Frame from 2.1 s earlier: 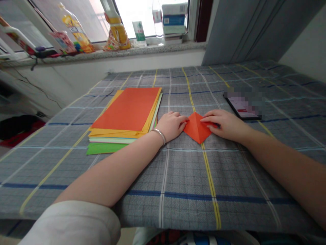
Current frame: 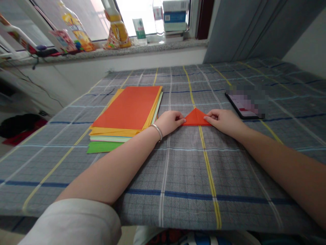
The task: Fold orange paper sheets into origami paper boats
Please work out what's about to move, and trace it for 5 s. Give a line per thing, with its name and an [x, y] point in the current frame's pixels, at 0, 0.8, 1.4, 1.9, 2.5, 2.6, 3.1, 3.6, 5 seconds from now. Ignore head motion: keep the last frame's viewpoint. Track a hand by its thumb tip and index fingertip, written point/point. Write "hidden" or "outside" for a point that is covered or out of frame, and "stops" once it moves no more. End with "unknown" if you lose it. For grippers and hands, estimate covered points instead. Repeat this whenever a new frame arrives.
folded orange paper boat: [197, 118] [198, 118] [198, 119] [195, 121] [198, 120] [199, 119] [199, 121] [198, 122] [201, 123]
left hand: [184, 121]/[181, 124] [188, 121]/[186, 120] [191, 124]/[191, 113] [190, 123]/[193, 112] [194, 122]/[191, 122] [192, 124]/[191, 126] [186, 124]/[180, 129] [184, 126]/[178, 129] [198, 129]/[203, 120]
right hand: [204, 119]/[207, 122] [202, 120]/[204, 119] [204, 122]/[206, 126] [205, 126]/[209, 130] [206, 126]/[208, 127] [206, 124]/[209, 126] [207, 124]/[214, 129] [206, 123]/[211, 127] [206, 123]/[215, 128]

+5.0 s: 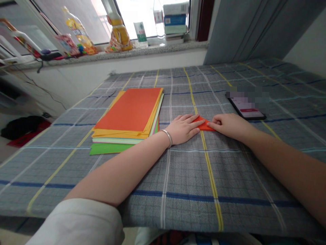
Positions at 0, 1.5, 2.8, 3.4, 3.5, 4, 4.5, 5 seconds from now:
right hand: [207, 124]/[216, 129] [210, 127]/[209, 127] [209, 128]/[209, 128] [205, 128]/[212, 124] [206, 128]/[212, 124] [218, 131]/[222, 129] [206, 125]/[203, 128] [206, 131]/[204, 135]

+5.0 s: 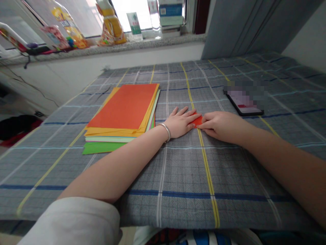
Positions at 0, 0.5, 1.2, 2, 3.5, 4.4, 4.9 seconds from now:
folded orange paper boat: [198, 121] [194, 120] [196, 121] [200, 121] [198, 115] [199, 112] [197, 115]
left hand: [195, 125]/[200, 114] [180, 125]/[184, 108] [191, 126]/[197, 117] [189, 126]/[197, 118] [196, 117]/[193, 119] [188, 112]/[186, 115] [195, 117]/[194, 117]
right hand: [203, 128]/[201, 132] [202, 128]/[201, 132] [204, 128]/[199, 130] [224, 126]/[227, 132] [203, 117]/[201, 118] [215, 111]/[211, 110] [202, 118]/[200, 118]

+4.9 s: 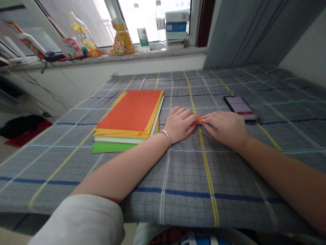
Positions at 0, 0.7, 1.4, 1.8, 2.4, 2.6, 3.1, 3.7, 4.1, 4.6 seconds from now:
folded orange paper boat: [199, 120] [197, 121] [202, 114] [199, 114] [198, 119] [198, 120] [198, 119] [201, 119] [201, 123] [198, 130]
left hand: [197, 122]/[196, 122] [194, 122]/[189, 123] [182, 117]/[181, 119] [194, 118]/[197, 115] [199, 124]/[200, 110] [200, 123]/[200, 112] [199, 122]/[199, 112] [197, 122]/[201, 111] [191, 123]/[199, 114] [185, 130]/[196, 125]
right hand: [203, 123]/[202, 123] [203, 122]/[201, 123] [215, 113]/[212, 114] [205, 120]/[207, 122] [196, 130]/[198, 117] [196, 129]/[197, 107] [197, 127]/[198, 102] [201, 123]/[198, 104] [205, 125]/[196, 111] [205, 132]/[195, 124]

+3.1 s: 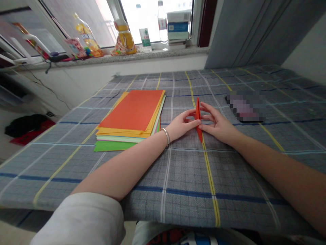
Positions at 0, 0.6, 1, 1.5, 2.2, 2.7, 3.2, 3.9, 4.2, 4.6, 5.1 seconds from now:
folded orange paper boat: [199, 119] [202, 119] [202, 123] [199, 130] [202, 132] [202, 132] [200, 132] [204, 127] [202, 121] [205, 122] [200, 115]
left hand: [200, 122]/[200, 111] [199, 122]/[202, 111] [192, 123]/[200, 114] [186, 130]/[197, 125] [196, 133]/[198, 131] [196, 135]/[199, 124] [196, 134]/[197, 121] [202, 130]/[199, 115] [202, 129]/[199, 119] [201, 133]/[202, 129] [201, 125]/[200, 124]
right hand: [198, 127]/[199, 102] [202, 123]/[199, 104] [207, 125]/[198, 111] [207, 132]/[196, 124] [199, 136]/[194, 129] [198, 139]/[195, 124] [198, 140]/[193, 123] [204, 118]/[208, 120] [206, 111]/[209, 116] [210, 109]/[212, 119] [204, 118]/[210, 131]

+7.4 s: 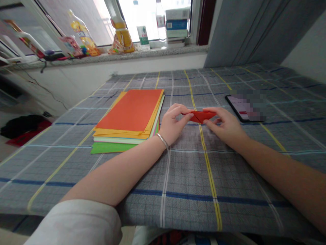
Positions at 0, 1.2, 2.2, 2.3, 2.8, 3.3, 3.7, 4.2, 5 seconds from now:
folded orange paper boat: [200, 116] [201, 116] [201, 111] [201, 110] [200, 111] [199, 117] [198, 123] [198, 122] [199, 126]
left hand: [193, 113]/[192, 115] [200, 121]/[199, 121] [184, 107]/[184, 107] [182, 104]/[182, 106] [175, 101]/[173, 104] unknown
right hand: [204, 121]/[202, 111] [205, 121]/[204, 124] [219, 108]/[221, 107] [222, 105]/[225, 105] [222, 104]/[224, 103] [216, 112]/[218, 111] [217, 121]/[215, 121] [215, 118]/[212, 118] [207, 124]/[216, 126]

